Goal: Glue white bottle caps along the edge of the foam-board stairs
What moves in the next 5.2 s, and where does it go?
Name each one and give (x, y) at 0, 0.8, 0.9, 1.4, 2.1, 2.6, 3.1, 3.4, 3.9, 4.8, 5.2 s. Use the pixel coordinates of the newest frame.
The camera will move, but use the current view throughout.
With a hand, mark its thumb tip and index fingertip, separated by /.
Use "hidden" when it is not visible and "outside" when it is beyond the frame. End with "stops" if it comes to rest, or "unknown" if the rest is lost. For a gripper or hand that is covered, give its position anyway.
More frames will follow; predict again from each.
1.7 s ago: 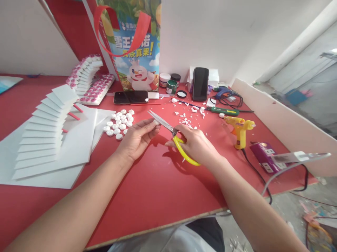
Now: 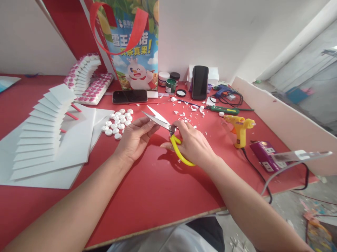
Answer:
scissors with yellow and red handles: (172, 130) (173, 131) (173, 131) (174, 131) (185, 125) (175, 129) (175, 129) (175, 129) (175, 129) (177, 131) (183, 126)
left hand: (156, 122)/(152, 118) (158, 121)/(153, 119) (157, 121)/(153, 118) (157, 121)/(154, 119) (157, 126)/(157, 119) (158, 126)/(155, 122) (159, 126)/(155, 122) (158, 125)/(156, 122) (157, 123)/(154, 122) (157, 125)/(156, 126) (159, 125)/(161, 125)
right hand: (159, 145)/(172, 130) (163, 141)/(173, 133) (163, 141)/(174, 134) (163, 140)/(174, 135) (170, 139)/(180, 123) (162, 148)/(174, 129) (163, 145)/(174, 129) (163, 145)/(174, 130) (164, 143)/(174, 131) (167, 144)/(176, 131) (173, 135)/(181, 127)

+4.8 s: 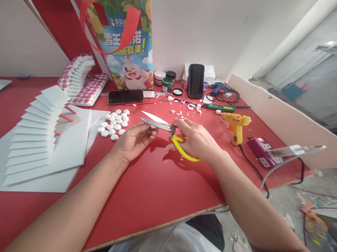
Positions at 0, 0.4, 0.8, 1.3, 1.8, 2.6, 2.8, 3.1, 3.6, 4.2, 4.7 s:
scissors with yellow and red handles: (172, 130) (178, 124) (199, 124) stops
small round white cap: (154, 125) (156, 126) (158, 127) (161, 129) (165, 133) (165, 132) (164, 131) (164, 132) (165, 133) (162, 129) (155, 123)
yellow hot glue gun: (236, 123) (236, 123) (236, 123) (236, 123) (236, 123) (236, 123) (236, 123) (236, 123) (236, 123) (237, 122) (230, 113)
left hand: (153, 125)/(152, 125) (155, 124)/(157, 124) (158, 129)/(157, 123) (166, 132)/(159, 127) (165, 135)/(166, 132) (169, 133)/(166, 132) (170, 132)/(165, 132) (171, 133)/(166, 133) (171, 134)/(167, 134) (167, 132)/(163, 130) (161, 124)/(156, 123)
right hand: (164, 143)/(172, 130) (170, 134)/(178, 126) (202, 128)/(203, 129) (190, 121)/(194, 124) (163, 137)/(167, 134) (168, 132)/(169, 134) (169, 133)/(170, 134) (168, 133)/(169, 135) (169, 133)/(171, 137) (234, 126)/(245, 120) (215, 121)/(216, 123)

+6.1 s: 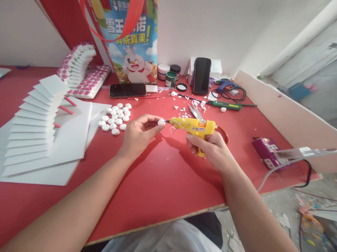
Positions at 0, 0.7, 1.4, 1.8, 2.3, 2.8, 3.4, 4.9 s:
yellow hot glue gun: (196, 129) (196, 129) (196, 128) (197, 128) (197, 128) (196, 128) (247, 120) (244, 125)
right hand: (186, 135)/(191, 146) (186, 135)/(194, 147) (187, 135)/(197, 150) (186, 135)/(198, 151) (186, 135)/(198, 151) (186, 135)/(198, 150) (231, 126)/(238, 133) unknown

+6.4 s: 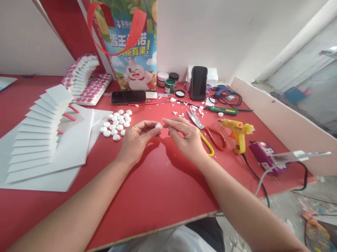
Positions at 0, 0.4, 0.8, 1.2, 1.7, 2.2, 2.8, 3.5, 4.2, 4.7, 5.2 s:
small round white cap: (158, 127) (159, 128) (159, 127) (161, 129) (162, 129) (163, 131) (163, 133) stops
left hand: (162, 127)/(159, 125) (164, 129)/(160, 126) (162, 127)/(160, 124) (162, 129)/(163, 125) (164, 131)/(164, 125) (166, 131)/(165, 128) (169, 134)/(166, 130) (170, 135)/(162, 134) stops
right hand: (171, 129)/(158, 122) (170, 131)/(157, 128) (169, 126)/(171, 122) (172, 120)/(174, 127) (172, 117)/(173, 130) (166, 126)/(171, 131) (163, 128)/(169, 134) (161, 129)/(168, 135) (164, 125)/(173, 134) (169, 118)/(175, 137) (173, 118)/(184, 135)

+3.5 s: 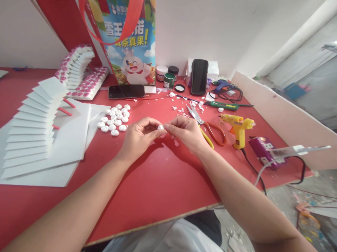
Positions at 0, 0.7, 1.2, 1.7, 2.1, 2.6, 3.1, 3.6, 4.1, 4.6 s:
right hand: (161, 124)/(168, 130) (164, 119)/(173, 129) (169, 112)/(175, 132) (173, 112)/(183, 130) (171, 113)/(183, 128) (172, 120)/(173, 117) (167, 116)/(173, 128) (166, 117)/(172, 129) (166, 118)/(171, 129) (163, 123)/(167, 129)

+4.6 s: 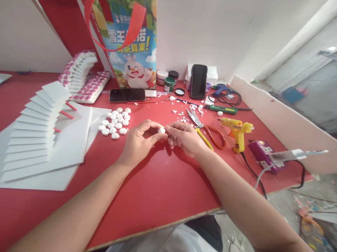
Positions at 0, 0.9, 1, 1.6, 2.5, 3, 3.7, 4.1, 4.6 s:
yellow hot glue gun: (237, 129) (237, 129) (237, 129) (237, 129) (237, 129) (237, 129) (238, 127) (214, 130) (194, 138)
left hand: (167, 133)/(162, 132) (166, 132)/(165, 127) (167, 133)/(166, 126) (166, 130)/(165, 126) (168, 132)/(167, 129) (166, 131)/(166, 129) stops
right hand: (163, 127)/(167, 133) (162, 130)/(166, 128) (161, 130)/(167, 126) (162, 130)/(165, 132) (166, 133)/(167, 136) (173, 131)/(176, 136) (229, 133)/(234, 138) (202, 134)/(202, 143) (184, 143)/(187, 158)

